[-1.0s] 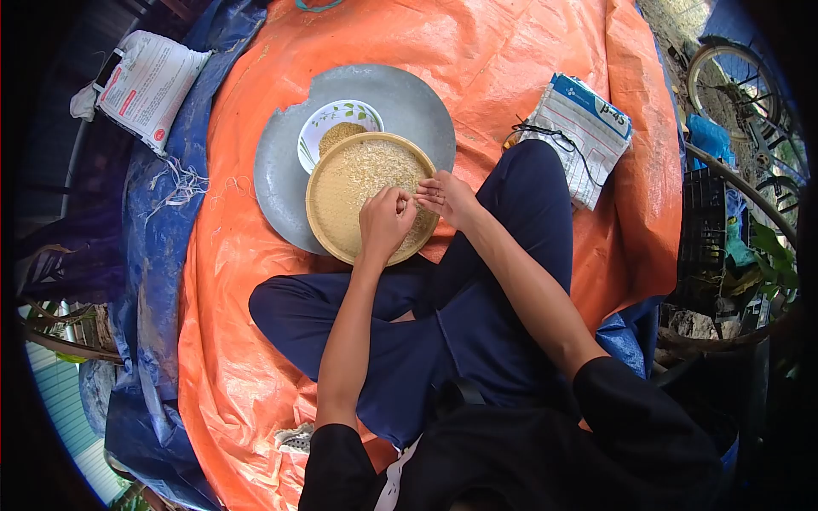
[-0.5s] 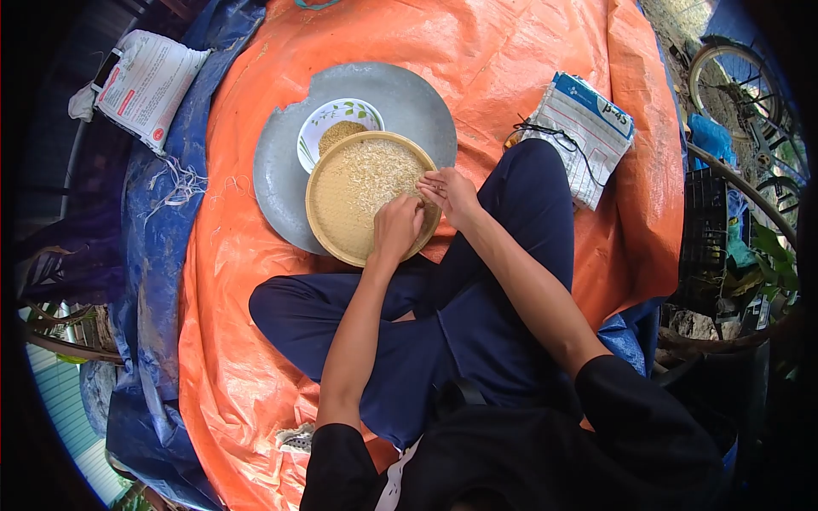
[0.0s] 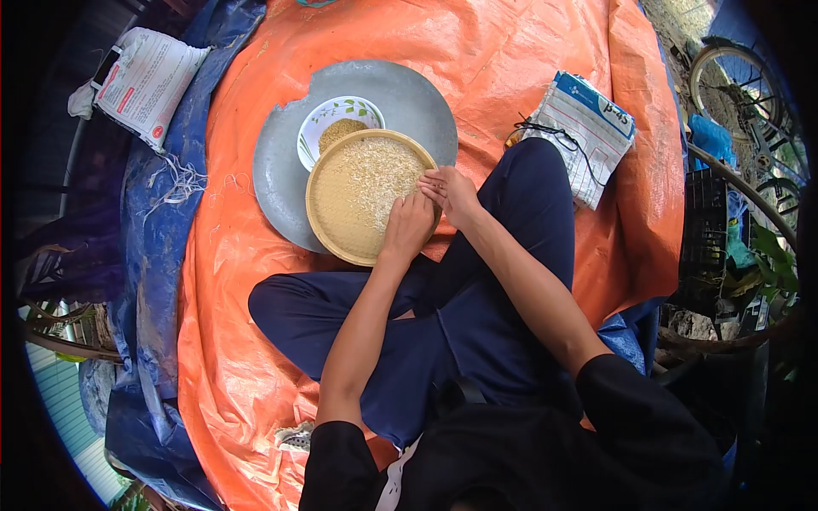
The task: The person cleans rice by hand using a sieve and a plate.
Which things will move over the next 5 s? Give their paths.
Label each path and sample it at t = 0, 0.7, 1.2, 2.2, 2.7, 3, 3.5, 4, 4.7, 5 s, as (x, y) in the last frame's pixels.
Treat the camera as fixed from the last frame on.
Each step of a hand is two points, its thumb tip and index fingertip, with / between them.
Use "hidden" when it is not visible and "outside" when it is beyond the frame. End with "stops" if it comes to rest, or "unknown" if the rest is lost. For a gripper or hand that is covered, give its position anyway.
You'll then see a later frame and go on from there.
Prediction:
small bunch of unhusked rice grains: (437, 188) (423, 194) (424, 177) stops
left hand: (425, 211)/(424, 207) (406, 184)/(404, 186) (380, 211)/(377, 210) (402, 213)/(398, 210) (393, 203)/(392, 202) (401, 212)/(397, 210) (396, 212)/(392, 210) (400, 216)/(398, 213) (413, 216)/(407, 205) (411, 218)/(408, 204)
right hand: (441, 167)/(425, 173) (428, 172)/(407, 184) (432, 154)/(407, 163) stops

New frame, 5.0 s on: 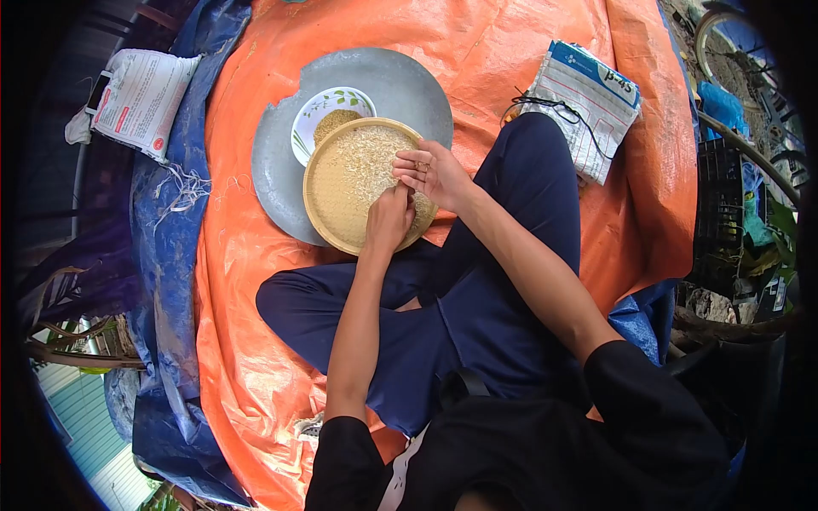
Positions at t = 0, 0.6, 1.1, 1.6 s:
small bunch of unhusked rice grains: (419, 169) (423, 167) (428, 168) (413, 185)
left hand: (409, 205)/(404, 190) (413, 205)/(408, 187) (398, 194)/(382, 181) (393, 185)/(376, 169)
right hand: (421, 139)/(397, 156) (422, 141)/(400, 155) (423, 146)/(405, 158) (411, 157)/(394, 174)

